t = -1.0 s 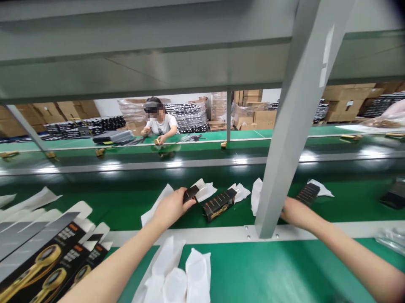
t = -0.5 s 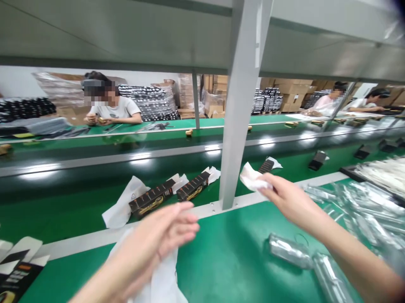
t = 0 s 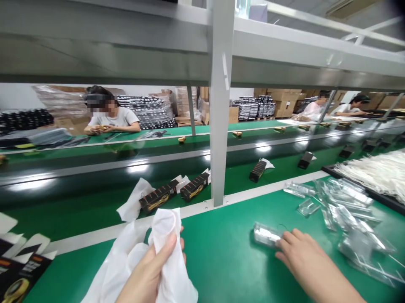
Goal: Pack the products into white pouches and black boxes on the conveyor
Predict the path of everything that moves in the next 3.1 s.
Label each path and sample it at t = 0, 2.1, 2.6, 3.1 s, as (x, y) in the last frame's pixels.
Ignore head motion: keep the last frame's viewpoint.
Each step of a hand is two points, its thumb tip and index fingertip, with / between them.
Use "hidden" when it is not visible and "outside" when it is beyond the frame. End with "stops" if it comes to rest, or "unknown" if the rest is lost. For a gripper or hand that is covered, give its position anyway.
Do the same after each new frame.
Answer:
product in white pouch: (170, 252) (178, 231) (195, 284) (185, 256)
black product box: hidden (126, 274) (136, 272) (145, 269)
clear plastic blister tray: hidden (175, 235) (192, 281) hidden
left hand: (177, 232)/(179, 230) outside/(119, 259) unknown
right hand: (278, 248)/(279, 254) (192, 225)/(185, 220) (195, 290)/(193, 281) (181, 241)/(173, 227)

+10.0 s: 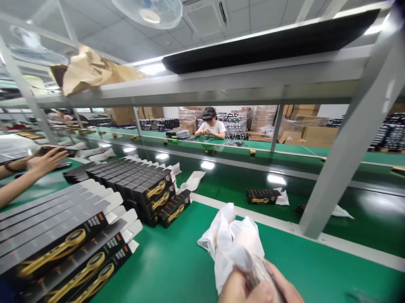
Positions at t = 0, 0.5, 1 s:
product in white pouch: (248, 268) (259, 272) (273, 277)
black product box: (174, 209) (191, 207) (232, 263)
left hand: (271, 290)/(264, 257) (193, 210)/(187, 204) (237, 302)/(231, 248)

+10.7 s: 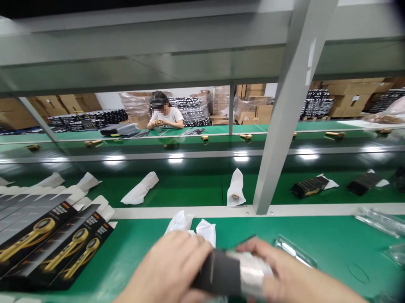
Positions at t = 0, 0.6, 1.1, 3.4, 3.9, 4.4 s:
product in white pouch: (253, 274) (210, 178) (234, 189) (234, 189) (234, 189) hidden
black product box: (218, 273) (189, 183) (212, 195) stops
product in white pouch: (236, 188) (230, 190) (203, 246) (215, 248) outside outside
black product box: hidden hidden hidden (169, 262) outside outside
clear plastic blister tray: hidden hidden outside (243, 251) outside hidden
left hand: (210, 281)/(207, 246) (205, 185)/(204, 184) (204, 234)/(201, 219) (172, 279)/(169, 244) outside outside/(213, 285)
right hand: (249, 255)/(236, 243) (229, 200)/(227, 193) (291, 286)/(283, 272) (244, 249)/(231, 240) outside outside/(237, 291)

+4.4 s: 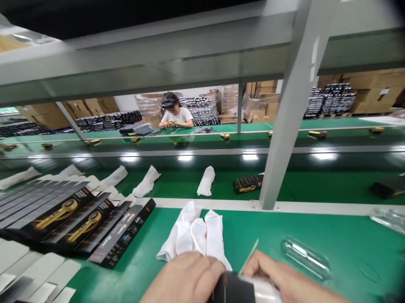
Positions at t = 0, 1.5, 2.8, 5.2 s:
product in white pouch: (266, 291) (216, 176) stops
black product box: (233, 289) (197, 185) stops
product in white pouch: (206, 181) (213, 235) hidden (244, 292)
clear plastic blister tray: outside outside hidden (256, 288)
black product box: (125, 231) (125, 231) (125, 231) outside
left hand: (223, 298)/(219, 262) (221, 222)/(216, 219) (166, 232)/(157, 212) outside/(198, 289)
right hand: outside/(240, 268) (314, 264)/(319, 276) unknown

